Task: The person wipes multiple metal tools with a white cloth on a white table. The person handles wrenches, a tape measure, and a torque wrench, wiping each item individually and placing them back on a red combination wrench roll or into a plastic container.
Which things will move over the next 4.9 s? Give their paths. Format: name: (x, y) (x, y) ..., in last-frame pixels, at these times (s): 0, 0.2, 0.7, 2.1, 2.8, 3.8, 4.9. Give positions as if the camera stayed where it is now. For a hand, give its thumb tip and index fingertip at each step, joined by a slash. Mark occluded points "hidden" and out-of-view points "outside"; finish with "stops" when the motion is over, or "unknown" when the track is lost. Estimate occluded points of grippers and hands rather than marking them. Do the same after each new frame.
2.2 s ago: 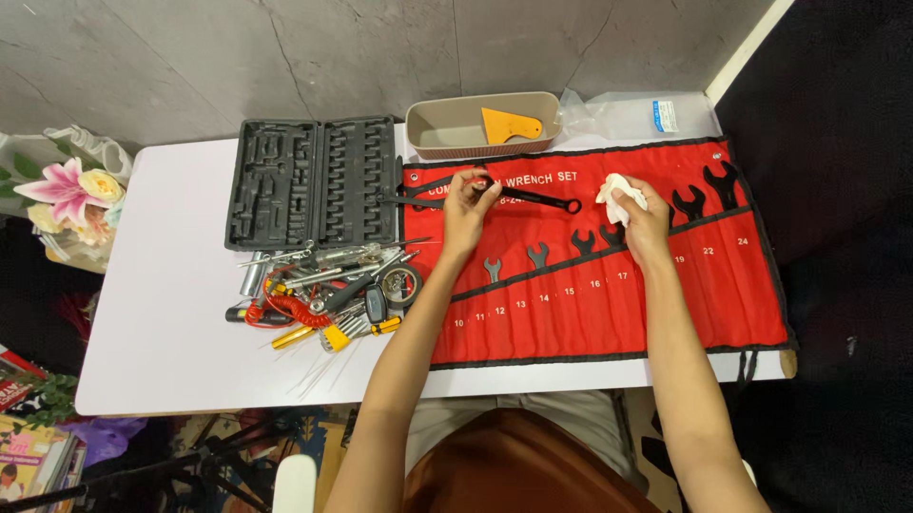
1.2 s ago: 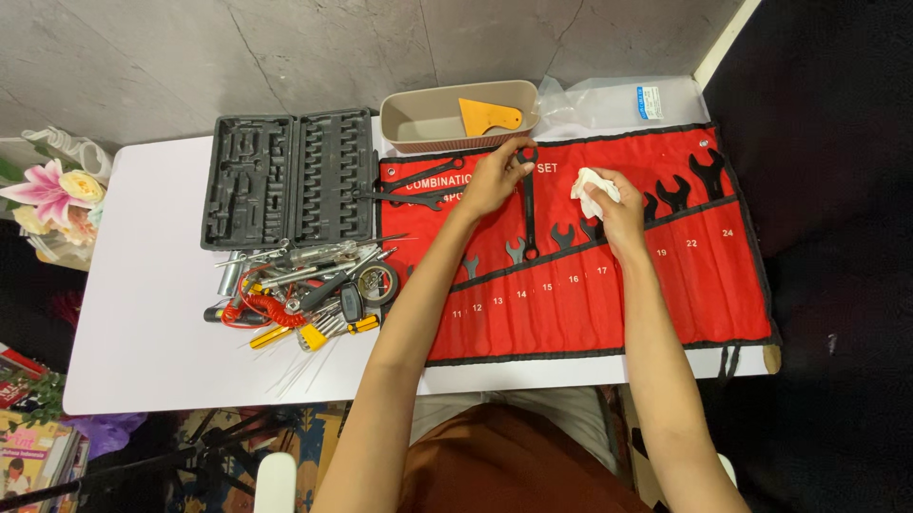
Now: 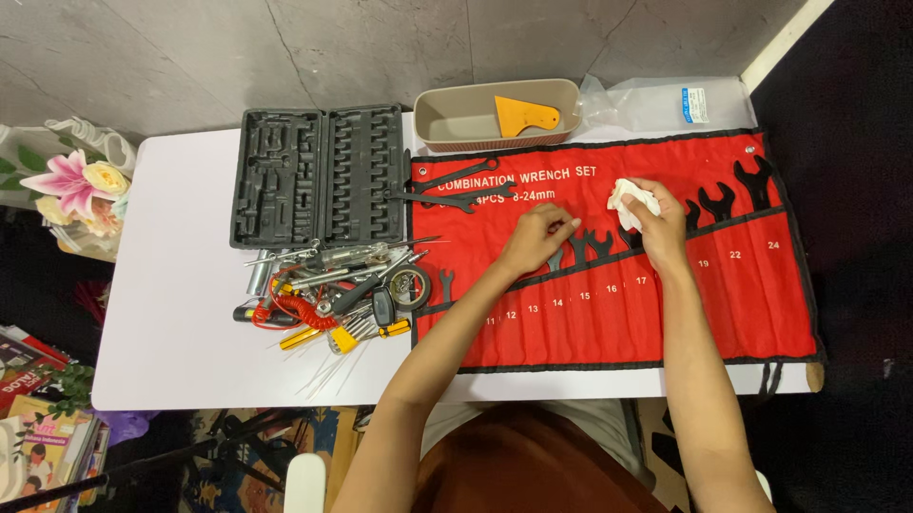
white cloth: (631, 201) (628, 201) (622, 199) (514, 184) (532, 180) (508, 193) (529, 211)
black combination wrench: (432, 198) (432, 198) (429, 196) (509, 180) (515, 185) (514, 184) (523, 210)
left hand: (576, 224)/(571, 225) (578, 228)/(562, 240) (494, 198)/(495, 186) (483, 198)/(483, 185) (486, 200)/(486, 188) (485, 199)/(486, 198) (491, 195)/(501, 190)
right hand: (627, 197)/(627, 181) (624, 195)/(625, 181) (619, 195)/(621, 180) (518, 196)/(514, 171) (535, 190)/(533, 167) (515, 205)/(504, 182) (518, 199)/(512, 197)

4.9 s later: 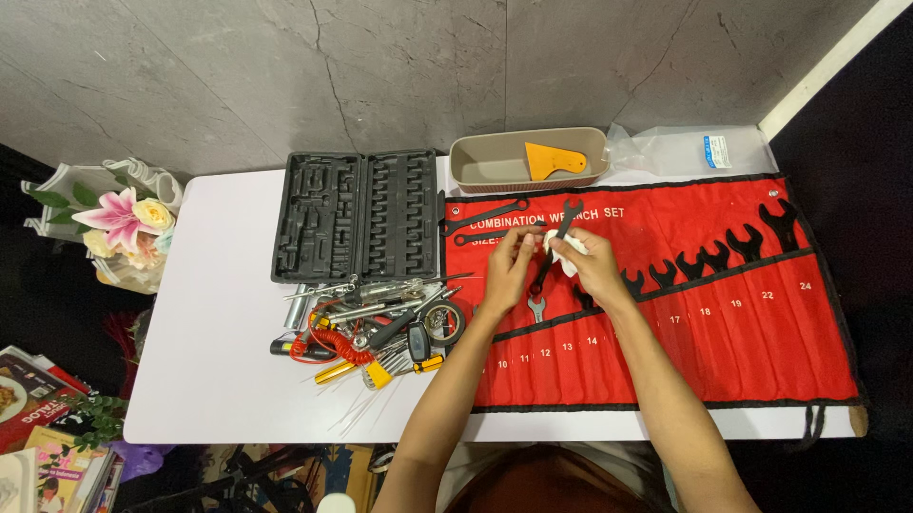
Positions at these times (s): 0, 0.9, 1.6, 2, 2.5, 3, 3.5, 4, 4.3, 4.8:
white cloth: (566, 252) (591, 243) (588, 225) (595, 224) (603, 221) (595, 234) (618, 226) (588, 241) (570, 255) (545, 287)
black combination wrench: (553, 249) (540, 238) (551, 235) (550, 232) (552, 229) (561, 231) (566, 229) (582, 226) (562, 258) (520, 270)
left hand: (531, 237)/(539, 232) (504, 226)/(500, 227) (535, 244)/(532, 236) (532, 243)/(527, 240) (530, 241)/(524, 240) (538, 246)/(528, 247) (541, 248)/(544, 237) (560, 266)/(561, 253) (545, 248)/(550, 252) (503, 227)/(505, 228)
right hand: (556, 240)/(549, 238) (582, 231)/(576, 233) (594, 233)/(589, 213) (602, 237)/(594, 211) (602, 229)/(601, 208) (590, 226)/(600, 217) (614, 217)/(625, 213) (592, 223)/(582, 220) (566, 239)/(559, 247) (530, 285)/(536, 290)

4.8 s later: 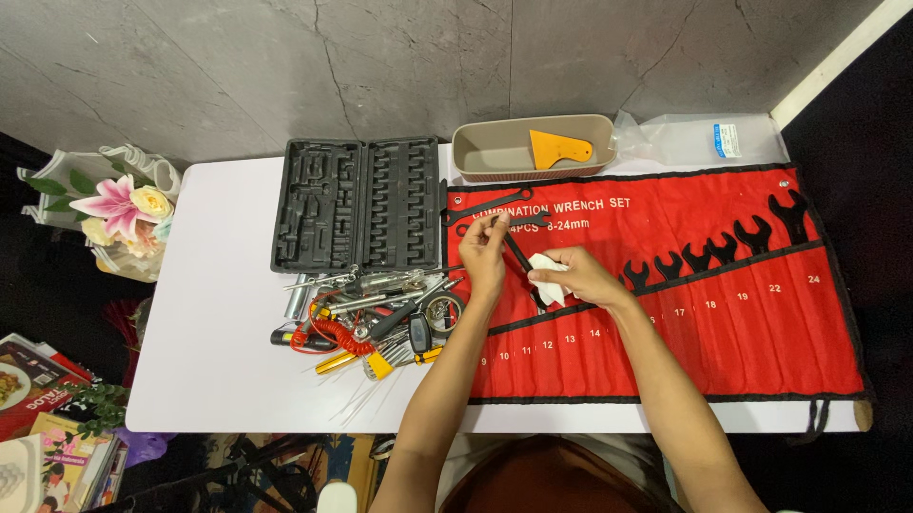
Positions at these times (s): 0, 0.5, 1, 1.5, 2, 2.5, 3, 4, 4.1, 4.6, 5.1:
white cloth: (546, 278) (604, 231) (652, 207) (555, 234) (558, 227) (608, 207) (610, 205) (591, 240) (578, 242) (559, 255) (548, 261)
black combination wrench: (521, 261) (559, 233) (574, 229) (570, 222) (554, 214) (567, 220) (581, 226) (554, 220) (544, 234) (536, 265) (525, 287)
left hand: (503, 217)/(506, 218) (525, 224)/(524, 224) (542, 239)/(541, 234) (538, 238)/(536, 229) (528, 231)/(528, 228) (539, 242)/(548, 240) (557, 254)/(568, 246) (547, 267)/(547, 255) (535, 275)/(536, 265) (524, 309)/(523, 296) (502, 269)/(509, 254)
right hand: (531, 276)/(537, 281) (592, 226)/(588, 219) (650, 204)/(666, 193) (560, 245)/(557, 225) (557, 238)/(559, 213) (604, 218)/(605, 193) (610, 216)/(607, 192) (595, 213)/(587, 224) (579, 221)/(572, 227) (540, 246)/(540, 233) (529, 271)/(523, 246)

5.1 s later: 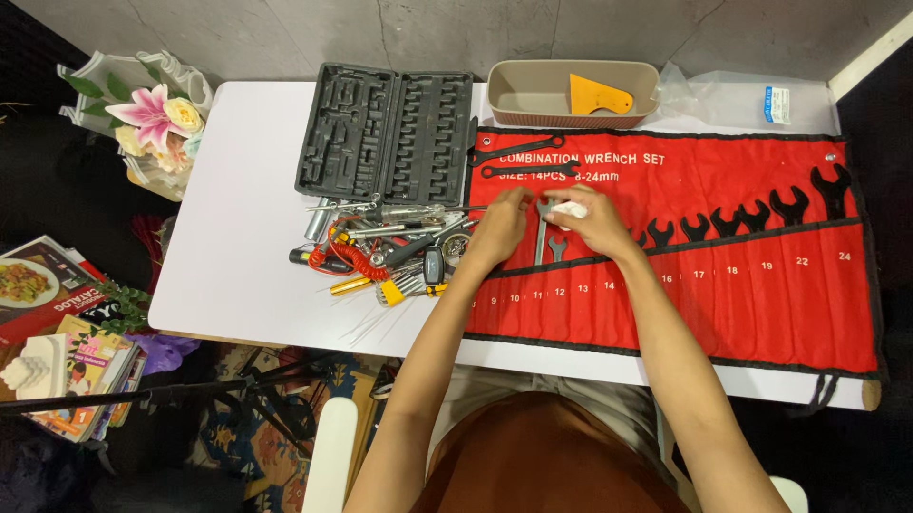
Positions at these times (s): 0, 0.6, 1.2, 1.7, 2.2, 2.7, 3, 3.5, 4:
white cloth: (569, 211) (583, 197) (599, 185) (614, 182) (599, 178) (613, 169) (615, 168) (580, 177) (576, 180)
black combination wrench: (542, 235) (538, 243) (534, 252) stops
black combination wrench: (531, 170) (531, 170) (527, 168) (529, 174) (584, 164) (585, 164) (586, 162) (582, 157) (588, 154)
left hand: (521, 213)/(530, 199) (526, 221)/(535, 218) (506, 182)/(511, 164) (499, 177)/(504, 166) (560, 181)/(559, 168) (560, 183)/(558, 170) (558, 184)/(557, 170) (557, 181)/(556, 166) (556, 180)/(557, 184)
right hand: (548, 218)/(546, 193) (581, 183)/(581, 176) (600, 180)/(596, 168) (613, 171)/(614, 163) (594, 178)/(602, 162) (608, 172)/(613, 153) (612, 170)/(617, 150) (579, 181)/(577, 161) (576, 184)/(573, 163)

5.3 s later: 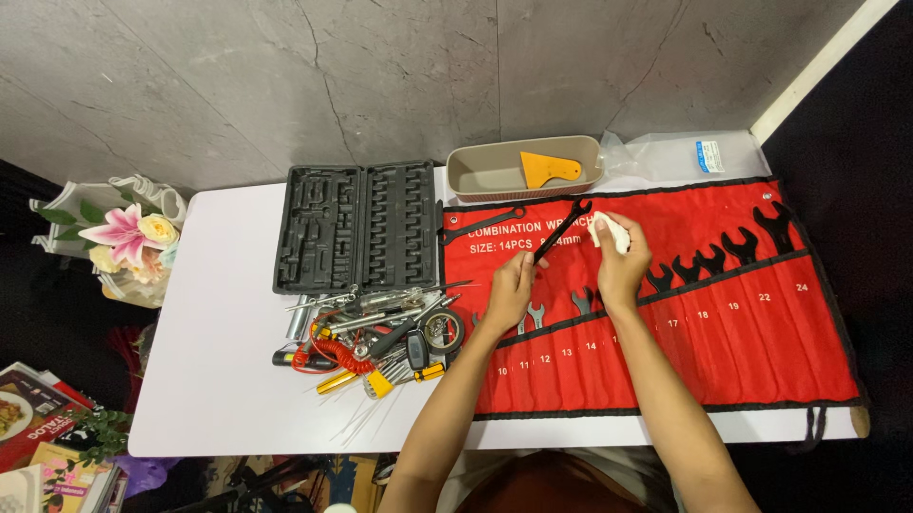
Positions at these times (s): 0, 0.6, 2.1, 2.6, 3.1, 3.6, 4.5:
white cloth: (609, 231) (564, 261) (622, 232) (548, 247) (547, 247) (577, 231) (553, 250)
black combination wrench: (559, 232) (555, 254) (570, 238) (553, 239) stops
left hand: (530, 254)/(543, 267) (531, 255)/(541, 260) (533, 259)/(531, 249) stops
right hand: (601, 223)/(605, 217) (559, 242)/(554, 253) (619, 219)/(623, 207) (553, 255)/(545, 242) (551, 257)/(544, 241) (577, 238)/(576, 224) (556, 259)/(547, 245)

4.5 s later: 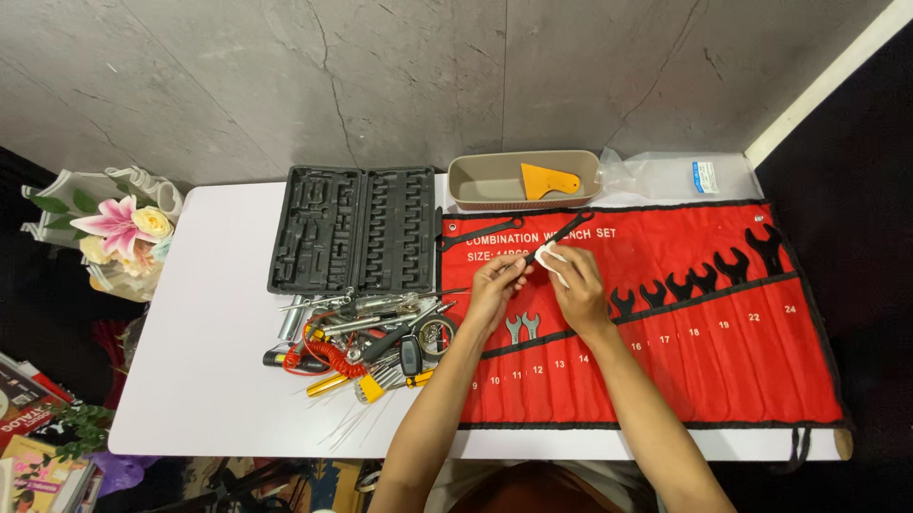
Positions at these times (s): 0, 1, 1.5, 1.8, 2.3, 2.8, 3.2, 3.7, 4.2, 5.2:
white cloth: (549, 259) (580, 244) (571, 246) (558, 251) (592, 241) (564, 247) (551, 251) (589, 239) (578, 239) (526, 260)
right hand: (551, 268)/(544, 254) (576, 248)/(576, 235) (570, 252)/(567, 237) (559, 257)/(555, 240) (589, 241)/(590, 226) (569, 254)/(562, 236) (559, 260)/(552, 240) (590, 243)/(586, 225) (581, 249)/(575, 229) (535, 271)/(523, 256)

